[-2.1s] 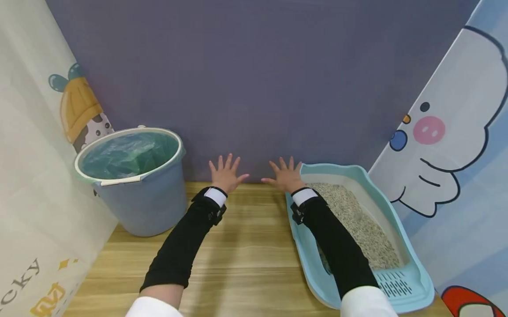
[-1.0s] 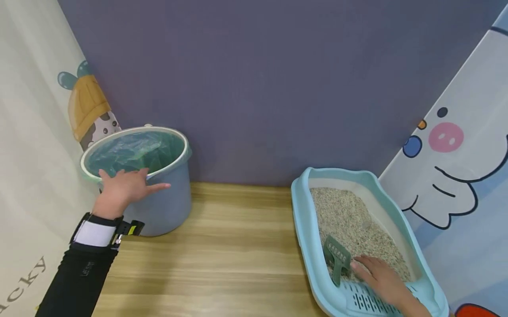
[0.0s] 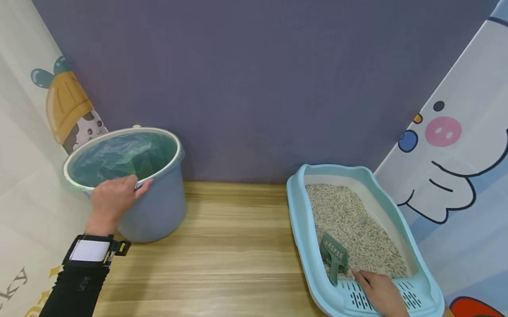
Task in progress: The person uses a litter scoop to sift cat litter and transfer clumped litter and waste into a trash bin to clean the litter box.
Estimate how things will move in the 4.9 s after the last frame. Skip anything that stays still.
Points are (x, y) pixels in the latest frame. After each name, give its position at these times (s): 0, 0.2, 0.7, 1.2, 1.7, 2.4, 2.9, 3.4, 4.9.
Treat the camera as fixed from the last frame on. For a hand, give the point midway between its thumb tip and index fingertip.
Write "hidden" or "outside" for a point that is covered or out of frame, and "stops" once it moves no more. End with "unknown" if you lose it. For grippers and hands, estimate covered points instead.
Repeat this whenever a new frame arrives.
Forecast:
blue trash bin with green liner: (131, 181) (140, 186) (186, 201) (216, 208) (216, 209) (213, 210) hidden hidden (214, 209)
left hand: (137, 189) (147, 194) (208, 217) (245, 229) stops
right hand: (357, 282) (357, 278) (356, 278) (356, 282) (353, 275) (343, 268) (338, 264) (340, 262) unknown

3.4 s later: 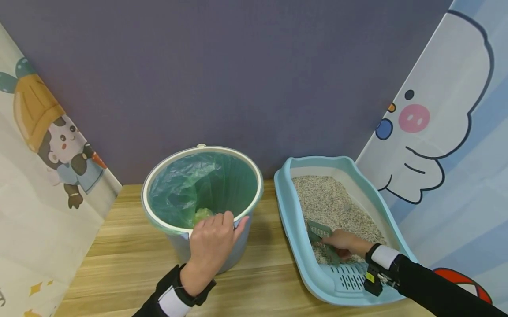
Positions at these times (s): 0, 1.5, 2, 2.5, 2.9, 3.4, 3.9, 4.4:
green slotted litter scoop: (322, 236) hidden (323, 207) (337, 192) (345, 184) (347, 182) (341, 188) (332, 202)

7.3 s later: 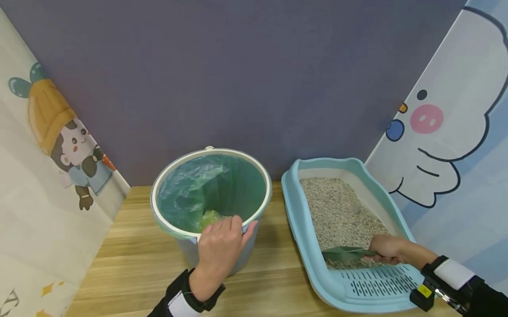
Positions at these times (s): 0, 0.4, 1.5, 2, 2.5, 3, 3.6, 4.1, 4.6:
green slotted litter scoop: (347, 254) (340, 254) hidden (337, 197) (351, 182) (361, 176) (359, 186) (350, 193) (351, 191)

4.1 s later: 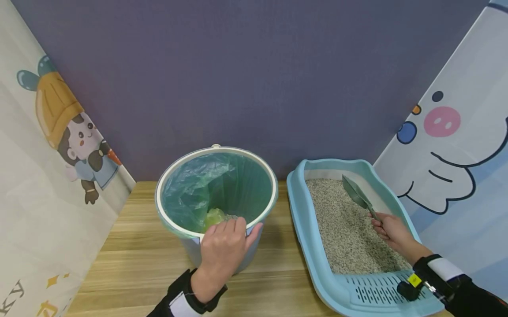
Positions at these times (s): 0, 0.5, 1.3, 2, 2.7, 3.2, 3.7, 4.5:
green slotted litter scoop: (359, 196) (360, 194) (354, 201) (350, 183) (261, 143) (242, 165) (263, 149) hidden
right hand: (375, 213) (377, 218) (370, 218) (368, 201) (290, 164) (274, 173) (297, 165) unknown

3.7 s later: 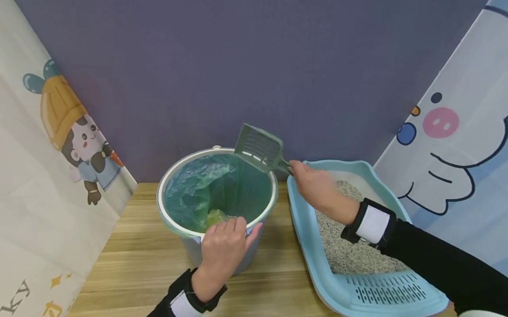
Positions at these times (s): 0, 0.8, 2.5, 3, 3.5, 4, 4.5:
green slotted litter scoop: (263, 151) hidden hidden hidden hidden (355, 186) (371, 178)

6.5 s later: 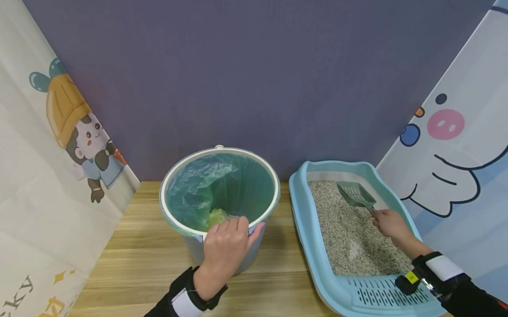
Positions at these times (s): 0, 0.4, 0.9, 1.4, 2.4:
green slotted litter scoop: (358, 196) (361, 203) (360, 186) (325, 145) (245, 173)
right hand: (377, 217) (378, 218) (379, 204) (347, 163) (282, 180)

